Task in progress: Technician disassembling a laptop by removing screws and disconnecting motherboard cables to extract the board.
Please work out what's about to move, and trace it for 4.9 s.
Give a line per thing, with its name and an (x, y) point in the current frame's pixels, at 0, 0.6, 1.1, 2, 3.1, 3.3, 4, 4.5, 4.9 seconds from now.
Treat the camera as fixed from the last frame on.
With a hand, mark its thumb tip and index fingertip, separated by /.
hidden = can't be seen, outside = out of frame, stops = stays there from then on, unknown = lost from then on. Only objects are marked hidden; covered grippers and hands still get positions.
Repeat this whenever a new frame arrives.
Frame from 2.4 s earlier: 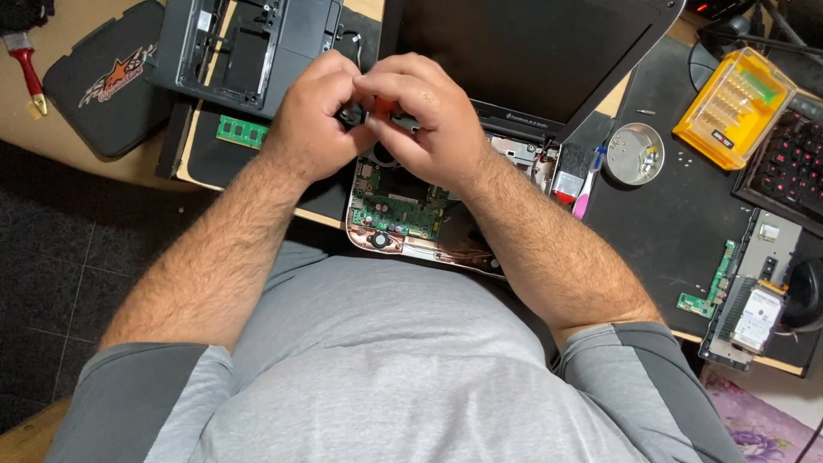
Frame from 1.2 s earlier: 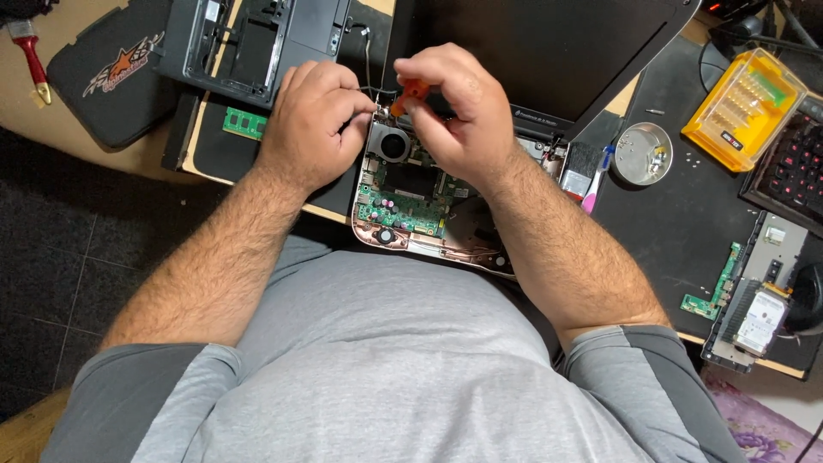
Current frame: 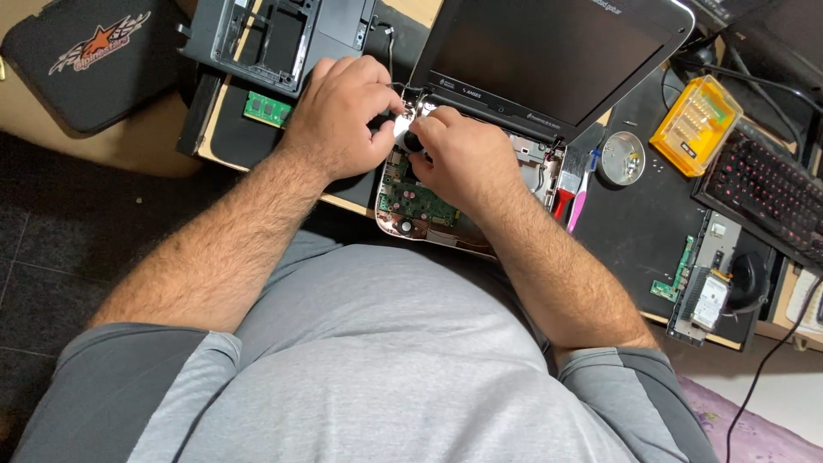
small orange screwdriver: hidden hidden hidden (597, 301) (674, 265) (686, 259) (660, 275) (599, 277) hidden
small laptop cooling fan: (410, 136) (411, 133) (409, 130) (581, 258) (621, 250) (690, 239) (681, 227) stops
left hand: (384, 123)/(394, 114) (400, 141)/(395, 117) (398, 142)/(402, 119) (416, 147)/(417, 117) (353, 144)/(347, 109) (502, 296)/(514, 242) outside outside outside
right hand: (419, 155)/(426, 138) (424, 147)/(427, 127) (417, 146)/(414, 136) (579, 275)/(587, 273) (608, 271)/(620, 266) (666, 249)/(682, 250) (638, 249)/(648, 264) (573, 254)/(583, 260) (471, 228)/(478, 220)

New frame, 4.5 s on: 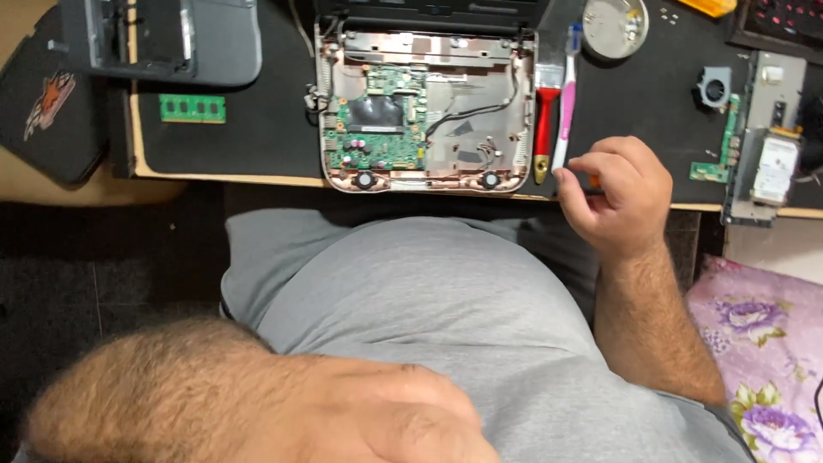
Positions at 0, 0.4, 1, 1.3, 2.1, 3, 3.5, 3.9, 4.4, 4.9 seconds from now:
small orange screwdriver: (595, 181) hidden hidden hidden hidden (436, 45) (405, 65) (398, 95) (435, 123) hidden
left hand: outside outside (370, 457)/(449, 442) (398, 203)/(396, 158) (326, 113)/(335, 100) (335, 119)/(329, 110) (336, 120)/(330, 110) (359, 131)/(345, 88) (347, 116)/(339, 123) (423, 215)/(411, 217)
right hand: (560, 164)/(573, 167) (438, 169)/(442, 157) (420, 173)/(415, 155) (428, 163)/(419, 155) (403, 66)/(395, 64) (428, 42)/(445, 32) (407, 64)/(418, 59) (404, 96)/(419, 91) (416, 130)/(408, 127) (443, 205)/(459, 208)

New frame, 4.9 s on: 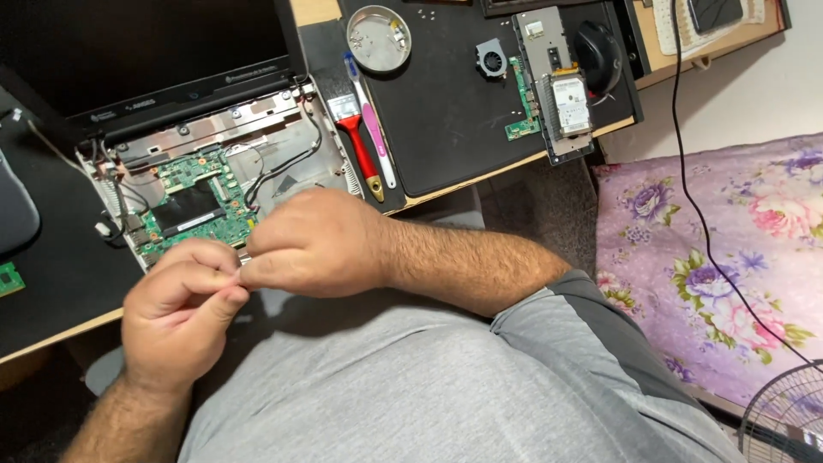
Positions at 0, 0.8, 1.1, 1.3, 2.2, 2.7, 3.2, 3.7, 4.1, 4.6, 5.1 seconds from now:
small orange screwdriver: hidden hidden hidden (539, 33) (529, 4) (449, 74) (364, 147) (275, 225) hidden hidden hidden
green laptop motherboard: (190, 208) (190, 208) (190, 208) (190, 208) (190, 208) (190, 208) (190, 208) (196, 218) (192, 226) (130, 273) (50, 287)
left hand: (242, 288)/(235, 293) (289, 278)/(290, 272) (164, 259)/(159, 257) (79, 258)/(79, 257) (120, 243)/(112, 245) (229, 280)/(208, 229) (219, 260)/(174, 200) (222, 263)/(169, 182) (221, 282)/(166, 205) (176, 325)/(106, 265) outside/(43, 279)
right hand: (246, 275)/(274, 267) (295, 275)/(303, 265) (420, 159)/(416, 159) (517, 41)/(510, 37) (513, 11)/(509, 9) (404, 197)/(410, 196) (286, 231)/(281, 222) (265, 242)/(252, 224) (257, 245)/(255, 238) (263, 256)/(251, 243) (273, 244)/(265, 239)

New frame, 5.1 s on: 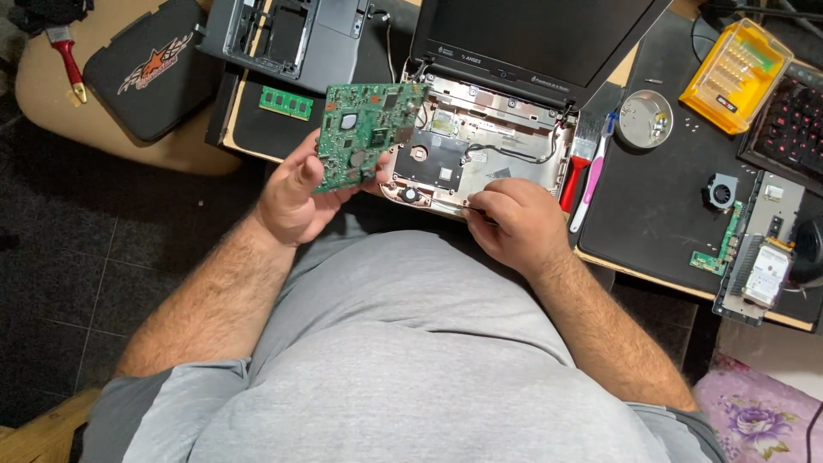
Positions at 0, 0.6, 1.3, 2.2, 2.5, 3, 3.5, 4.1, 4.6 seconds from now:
small orange screwdriver: hidden (492, 211) (530, 205) (678, 307) (668, 311) (672, 306) (703, 307) (688, 305) (677, 304)
green laptop motherboard: (368, 134) (398, 145) (470, 188) (689, 230) (680, 232) (678, 226) (676, 235) (654, 236) (687, 222)
left hand: (314, 160)/(357, 125) (338, 158)/(392, 139) (417, 194)/(452, 184) (440, 199)/(464, 197) (441, 205)/(462, 197) stops
right hand: (468, 208)/(471, 201) (468, 208)/(472, 195) (501, 207)/(530, 165) (699, 282)/(697, 285) (690, 279)/(686, 278) (691, 275)/(689, 282) (697, 287)/(697, 282) (649, 288)/(654, 282) (709, 274)/(710, 279)

